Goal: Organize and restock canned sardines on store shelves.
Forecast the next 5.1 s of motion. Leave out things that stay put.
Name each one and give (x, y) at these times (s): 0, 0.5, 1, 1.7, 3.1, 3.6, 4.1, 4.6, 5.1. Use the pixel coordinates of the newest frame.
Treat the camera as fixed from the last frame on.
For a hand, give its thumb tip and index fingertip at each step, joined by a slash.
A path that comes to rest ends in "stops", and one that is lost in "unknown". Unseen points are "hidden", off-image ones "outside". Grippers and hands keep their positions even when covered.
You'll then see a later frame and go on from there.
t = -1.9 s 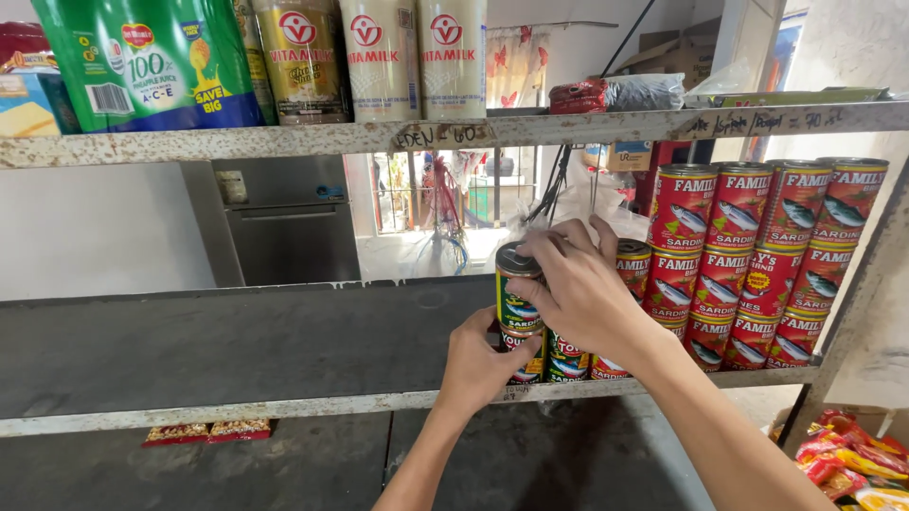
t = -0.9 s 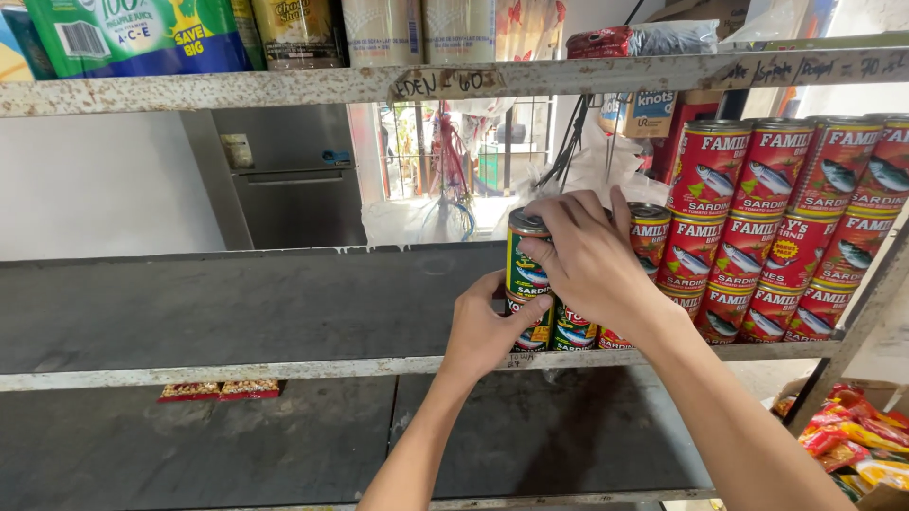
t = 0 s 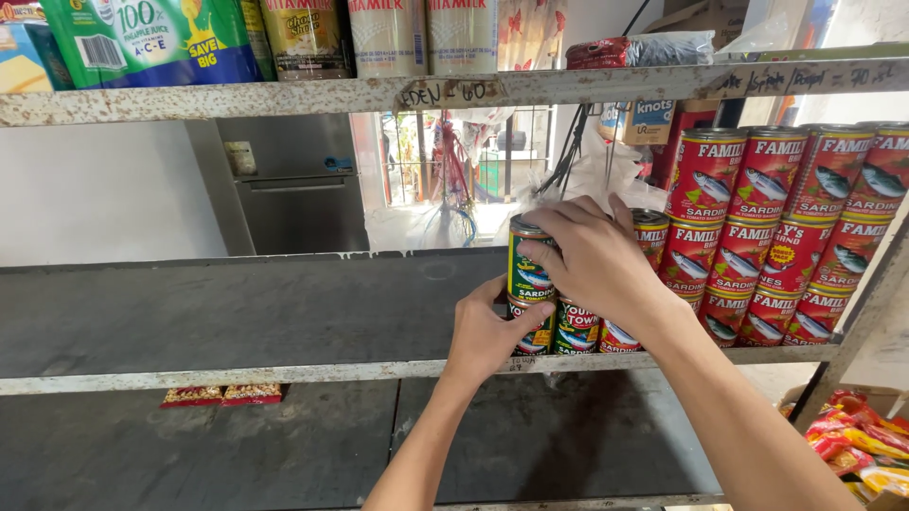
left hand: (550, 307)/(526, 280) (554, 308)/(531, 282) (558, 299)/(532, 270) outside/(327, 495) unknown
right hand: (529, 251)/(534, 223) (528, 252)/(536, 220) (680, 190)/(647, 190) (539, 464)/(506, 478) unknown

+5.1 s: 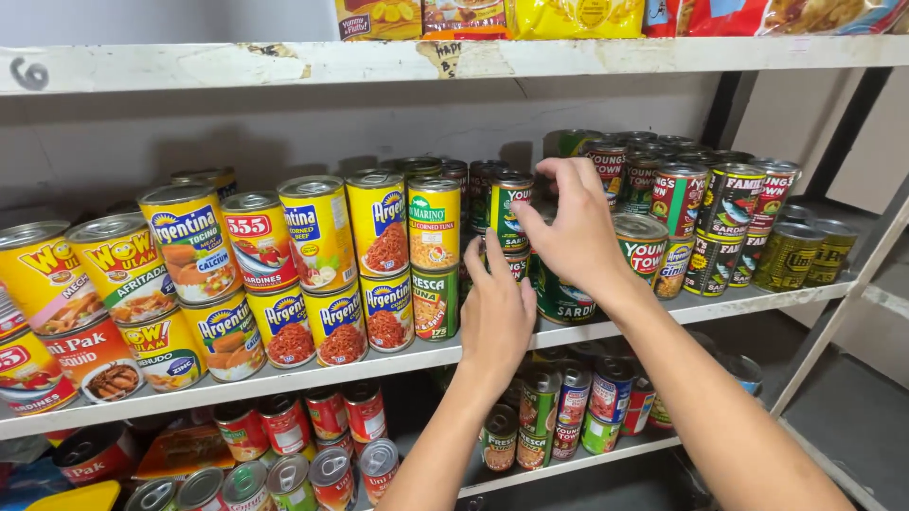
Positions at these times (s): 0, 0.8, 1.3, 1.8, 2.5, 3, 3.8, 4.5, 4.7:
green Young's Town sardine can: (511, 212) (514, 208) (539, 188) (599, 177) (810, 425) outside outside hidden hidden
green Young's Town sardine can: (514, 270) hidden hidden (563, 269) (643, 433) outside outside hidden hidden
left hand: (525, 281)/(485, 231) (528, 270)/(484, 209) (534, 276)/(489, 208) (591, 273)/(531, 209) (643, 358)/(605, 350) outside/(689, 469) outside unknown
right hand: (518, 206)/(541, 167) (504, 198)/(536, 160) (537, 183)/(572, 146) (596, 170)/(618, 137) (831, 354)/(795, 343) outside unknown

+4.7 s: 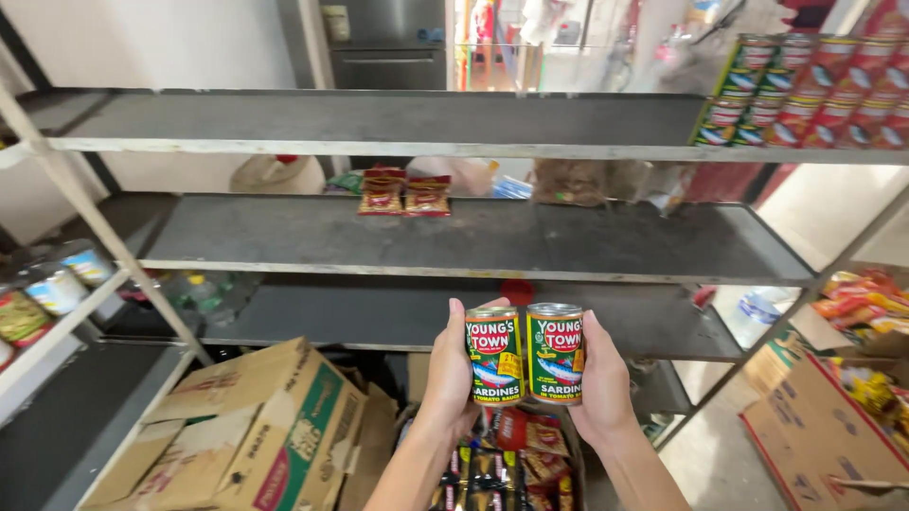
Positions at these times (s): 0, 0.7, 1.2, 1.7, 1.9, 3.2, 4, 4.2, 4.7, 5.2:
green Young's Town sardine can: (555, 353) (818, 412) (822, 321) (778, 236) (791, 203) (807, 9) (789, 27) stops
green Young's Town sardine can: (494, 356) (782, 398) (786, 295) (741, 216) (751, 190) (805, 23) (811, 23) (814, 17) (807, 5) (791, 14)
left hand: (452, 300)/(509, 301) (712, 323)/(768, 340) (758, 258)/(780, 258) (745, 205)/(726, 203) (750, 181)/(728, 181) (782, 9)/(763, 12) (793, 7)/(774, 7) (798, 1)/outside outside outside
right hand: (591, 315)/(550, 315) (868, 377)/(802, 367) (871, 290)/(810, 284) (801, 209)/(767, 216) (785, 188)/(776, 181) outside (788, 17)/(795, 1) stops

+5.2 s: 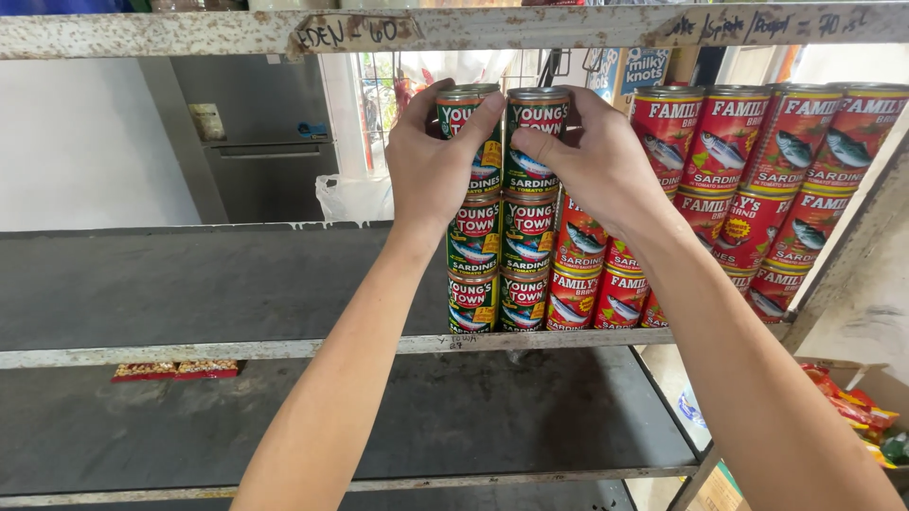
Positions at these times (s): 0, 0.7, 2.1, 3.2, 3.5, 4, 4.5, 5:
left hand: (497, 101)/(452, 84) (491, 150)/(459, 117) (436, 213)/(393, 173) unknown
right hand: (520, 138)/(534, 104) (516, 159)/(548, 93) (540, 180)/(591, 142) outside unknown

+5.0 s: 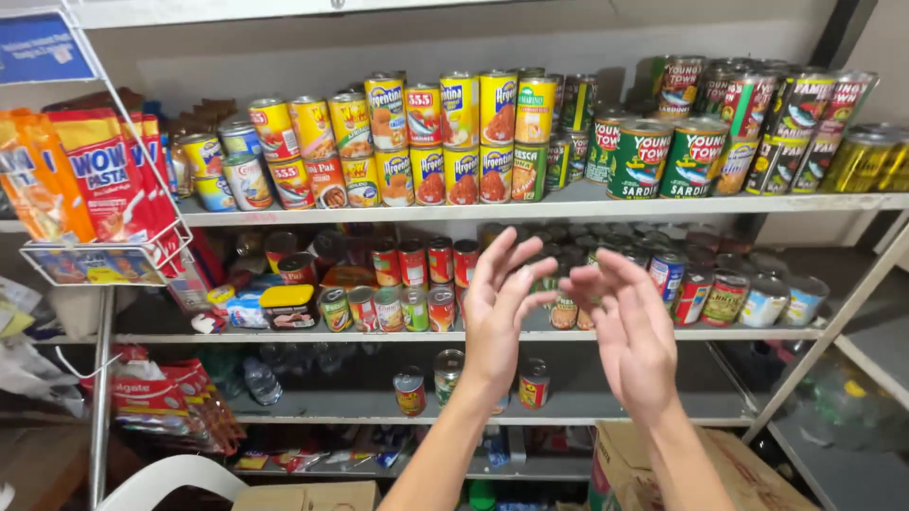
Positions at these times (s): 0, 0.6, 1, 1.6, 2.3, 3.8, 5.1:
green Young's Town sardine can: (578, 104) (578, 104) (578, 104) (580, 100) (581, 99) (628, 123) (614, 316)
green Young's Town sardine can: (572, 156) (572, 156) hidden hidden (580, 147) (568, 161) (557, 308)
left hand: (524, 271)/(512, 231) (555, 171)/(556, 134) (574, 134)/(578, 96) (572, 145)/(565, 127) (579, 154)/(569, 139) (565, 135)/(535, 133) (530, 256)/(574, 256)
right hand: (631, 289)/(604, 255) (575, 172)/(578, 148) (594, 109)/(590, 89) (587, 108)/(591, 69) (579, 111)/(597, 81) (661, 100)/(658, 79) (646, 298)/(642, 273)

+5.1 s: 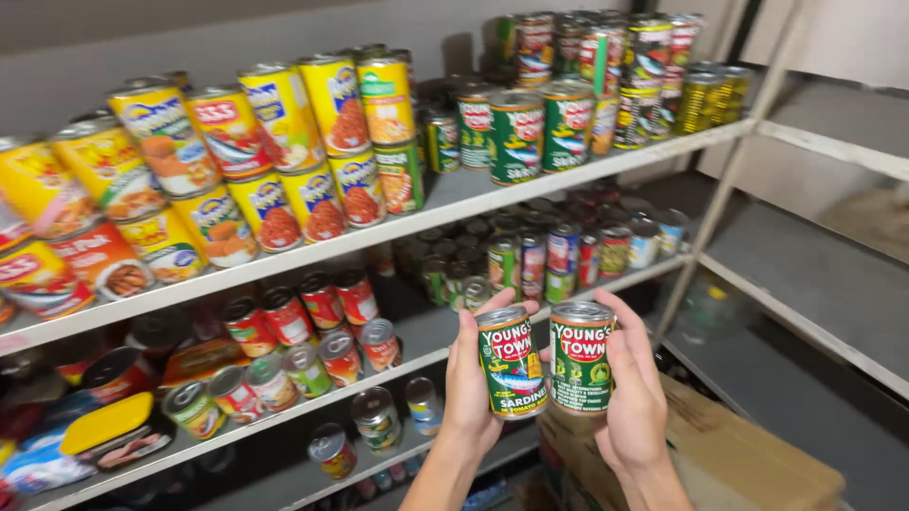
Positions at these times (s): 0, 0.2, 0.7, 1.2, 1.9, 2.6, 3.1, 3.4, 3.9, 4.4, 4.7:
green Young's Town sardine can: (582, 358) (642, 428) outside hidden hidden hidden hidden hidden hidden hidden hidden
green Young's Town sardine can: (511, 363) (572, 418) outside hidden hidden hidden hidden hidden hidden hidden hidden
left hand: (461, 311)/(511, 292) (528, 348)/(578, 338) outside unknown
right hand: (618, 331)/(597, 295) (688, 405)/(665, 362) outside unknown

